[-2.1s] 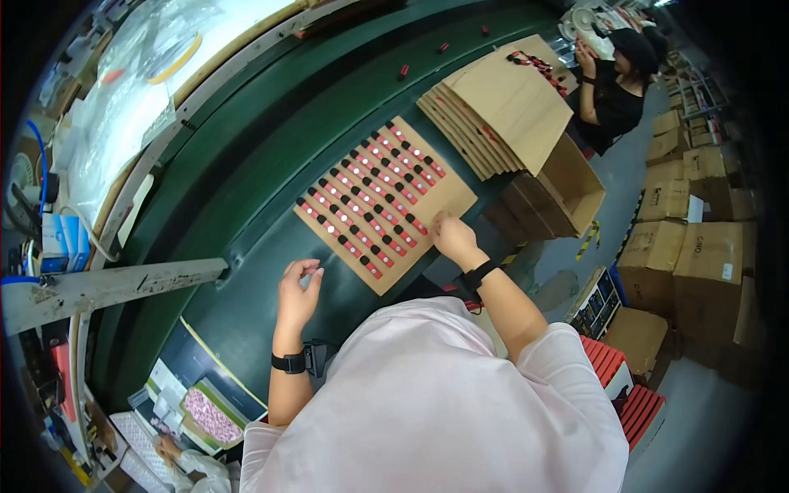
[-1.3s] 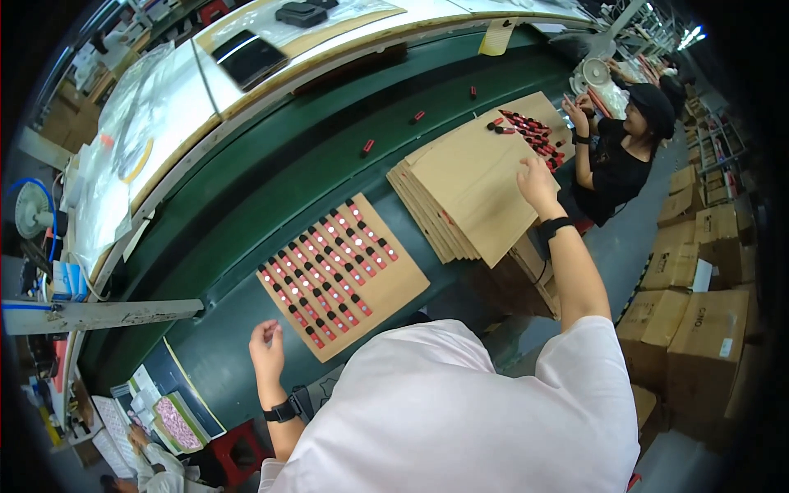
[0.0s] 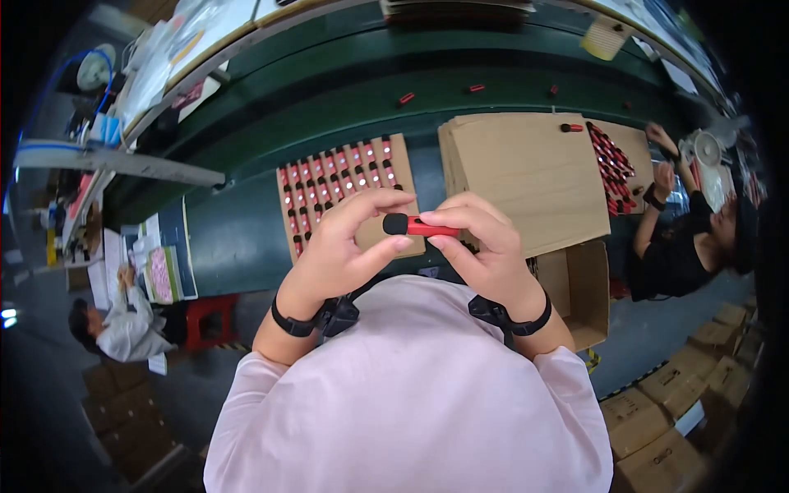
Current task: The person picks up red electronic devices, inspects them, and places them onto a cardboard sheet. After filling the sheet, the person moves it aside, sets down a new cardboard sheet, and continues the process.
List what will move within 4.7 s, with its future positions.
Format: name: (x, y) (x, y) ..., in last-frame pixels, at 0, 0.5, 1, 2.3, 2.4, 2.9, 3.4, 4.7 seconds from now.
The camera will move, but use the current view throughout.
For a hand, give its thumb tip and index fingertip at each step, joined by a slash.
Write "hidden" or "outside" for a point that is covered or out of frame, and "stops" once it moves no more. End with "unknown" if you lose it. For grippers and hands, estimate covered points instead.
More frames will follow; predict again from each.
red device with black tip: (420, 226) (402, 239) (383, 239) (360, 232) stops
red device with black tip: (404, 100) (404, 100) (404, 100) (404, 100) (404, 100) (404, 100) (317, 119) (173, 259)
left hand: (402, 239)/(404, 205) (390, 252)/(391, 226) (363, 256)/(355, 228) (262, 180)/(264, 176) (283, 158)/(285, 154) (336, 128)/(333, 123) (324, 128)/(322, 126) (204, 264)/(200, 245)
right hand: (436, 239)/(428, 216) (422, 252)/(420, 225) (397, 251)/(391, 227) (392, 250)/(403, 243) (400, 254)/(411, 247) (416, 262)/(421, 252) (404, 244)/(405, 237) (222, 266)/(218, 247)

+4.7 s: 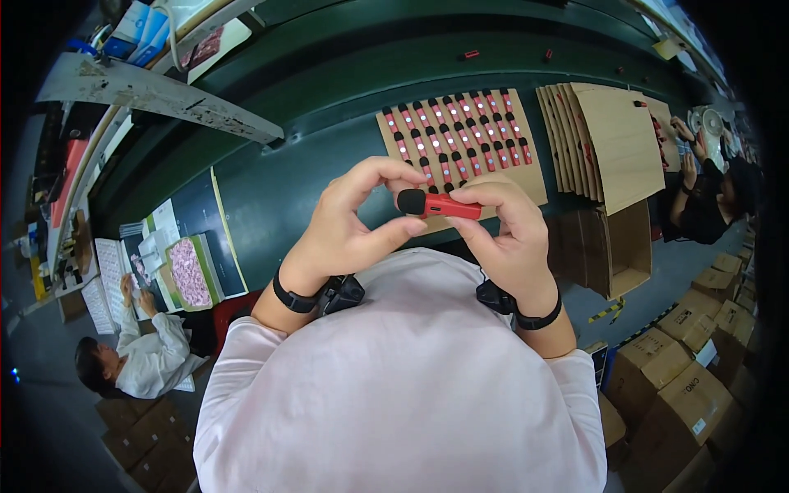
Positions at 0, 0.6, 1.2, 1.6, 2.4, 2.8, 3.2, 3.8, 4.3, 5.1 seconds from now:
red device with black tip: (439, 205) (508, 188) stops
red device with black tip: (470, 54) (470, 54) (470, 54) (470, 54) (452, 115) (452, 173) (441, 187) (460, 179) (524, 188) (520, 183)
left hand: (422, 220)/(422, 187) (401, 164)/(402, 154) (391, 96)/(388, 95) (414, 75)/(409, 72) (440, 106)/(440, 97) (428, 170)/(432, 149) (410, 191)/(414, 169) (428, 181)/(440, 159) (401, 151)/(404, 138) (432, 72)/(425, 71)
right hand: (452, 221)/(456, 190) (504, 198)/(510, 192) (504, 195)/(513, 188) (530, 205)/(536, 193) (520, 152)/(526, 124) (452, 180)/(454, 143) (435, 197)/(437, 163) (464, 187)/(464, 168) (523, 192)/(530, 188) (525, 194)/(530, 188)

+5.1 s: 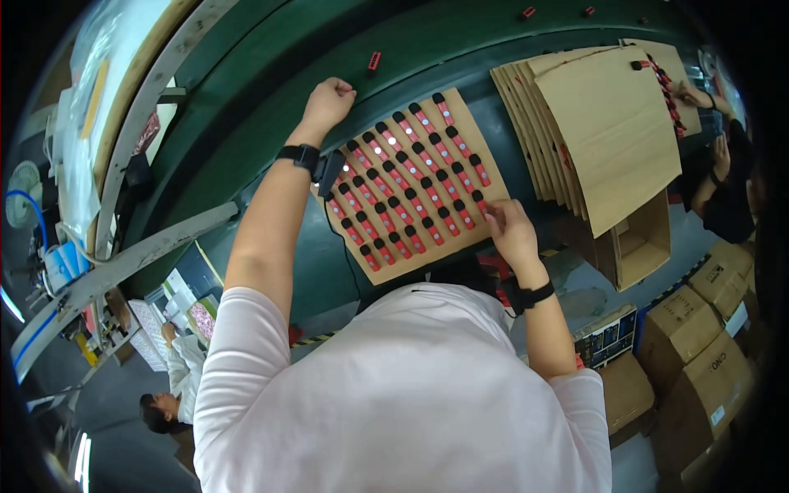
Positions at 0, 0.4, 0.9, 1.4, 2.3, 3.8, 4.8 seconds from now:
red device with black tip: (374, 63) (363, 65) (331, 206) (268, 410) (379, 306) (495, 201) (495, 201)
left hand: (354, 91)/(348, 90) (358, 81)/(345, 80) (350, 189)/(348, 172) (310, 336)/(300, 321) (328, 303)/(323, 291) (419, 237)/(421, 227) (563, 172)/(550, 164)
right hand: (490, 216)/(495, 207) (496, 224)/(497, 218) (432, 213)/(431, 188) (328, 336)/(315, 328) (399, 284)/(404, 268) (602, 209)/(608, 205) (622, 65)/(618, 49)

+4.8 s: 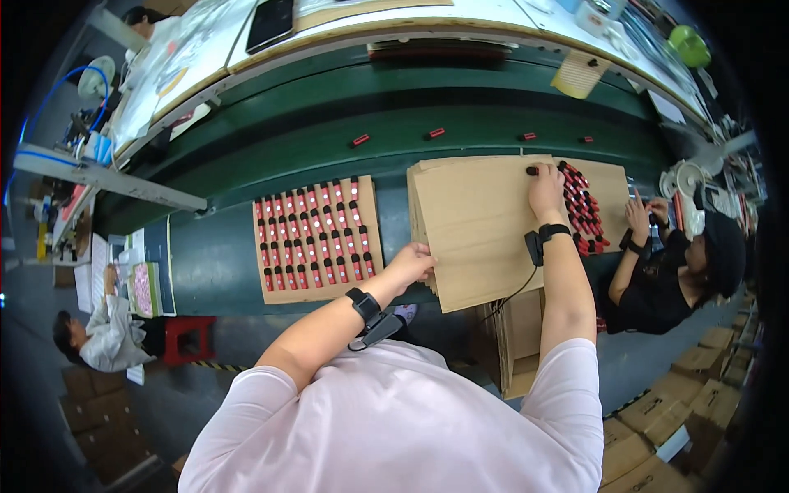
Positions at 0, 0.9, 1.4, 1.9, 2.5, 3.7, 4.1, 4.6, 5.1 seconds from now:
plain brown cardboard sheet: (483, 228) (373, 187) (312, 228) (316, 239) (302, 248) (312, 240) stops
red device with black tip: (538, 171) (555, 205) (481, 192) hidden hidden hidden hidden hidden hidden
red device with black tip: (359, 141) (359, 141) (359, 141) (359, 141) (359, 141) (359, 141) (359, 141) (252, 165) (216, 238)
left hand: (438, 258)/(433, 252) (306, 220)/(313, 213) (269, 262)/(275, 253) (279, 267)/(275, 259) (270, 272)/(263, 261) (275, 252)/(263, 241) (273, 170)/(268, 162) (257, 178)/(256, 177) (197, 248)/(192, 232)
right hand: (537, 177)/(537, 163) (551, 205)/(556, 197) (480, 195)/(486, 178) (409, 241)/(423, 222) (373, 264)/(396, 240) (372, 254)/(393, 226) (393, 253)/(409, 232) (335, 230)/(336, 205) (219, 246)/(216, 220)

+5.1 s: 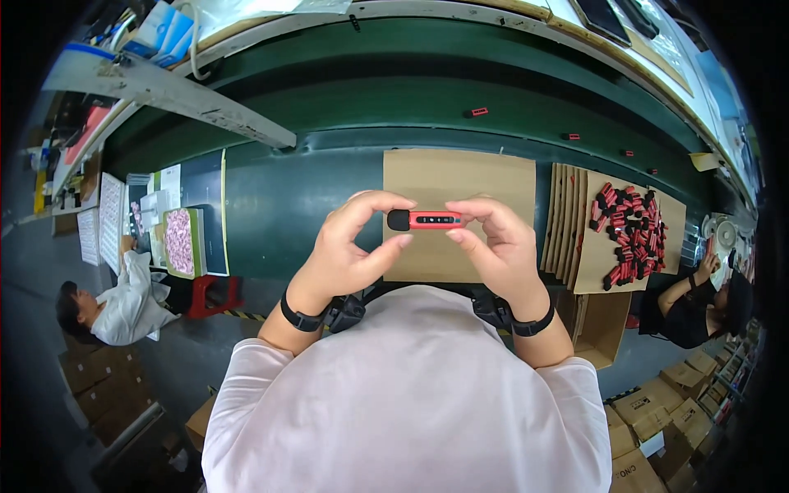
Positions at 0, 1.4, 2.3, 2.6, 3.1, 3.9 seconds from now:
red device with black tip: (427, 219) (391, 175) (398, 162) stops
red device with black tip: (477, 112) (477, 112) (477, 112) (477, 112) (403, 116) (448, 229)
left hand: (408, 235)/(406, 209) (387, 170)/(386, 160) (394, 152)/(390, 143) (399, 124)/(393, 116) (394, 126)/(392, 121) (420, 231)/(424, 213)
right hand: (448, 237)/(449, 199) (473, 234)/(476, 211) (484, 225)/(484, 205) (497, 237)/(500, 218) (486, 219)/(488, 199) (438, 236)/(444, 216)

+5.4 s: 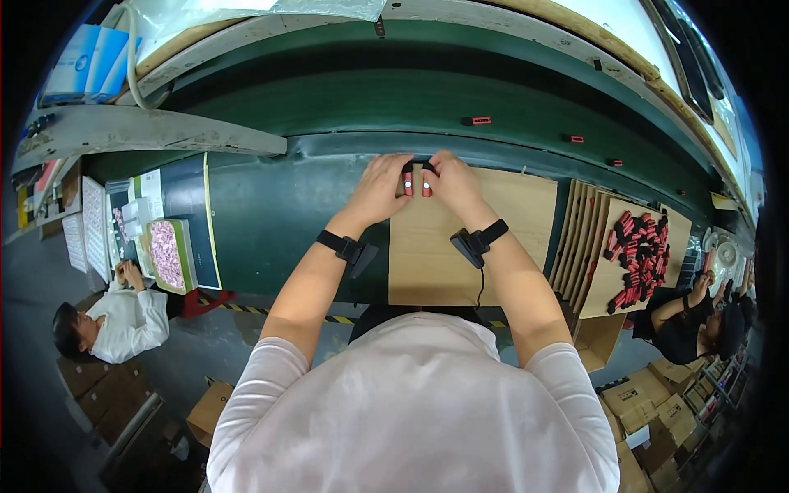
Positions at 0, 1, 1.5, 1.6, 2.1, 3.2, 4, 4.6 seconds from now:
red device with black tip: (478, 121) (446, 122) (481, 293) (485, 321) (498, 356) (448, 179) stops
red device with black tip: (573, 139) (573, 139) (573, 139) (573, 139) (573, 139) (573, 139) (487, 117) (535, 327)
left hand: (406, 195)/(411, 156) (400, 190)/(389, 150) (455, 278)/(463, 256) (458, 294)/(467, 280) (462, 317)/(465, 297) (393, 202)/(380, 186) (358, 210)/(346, 195) (449, 249)/(451, 212)
right hand: (424, 174)/(435, 165) (458, 134)/(460, 124) (485, 282)/(494, 259) (488, 299)/(500, 277) (491, 319)/(506, 302) (441, 185)/(454, 184) (493, 122)/(495, 113) (488, 248)/(496, 226)

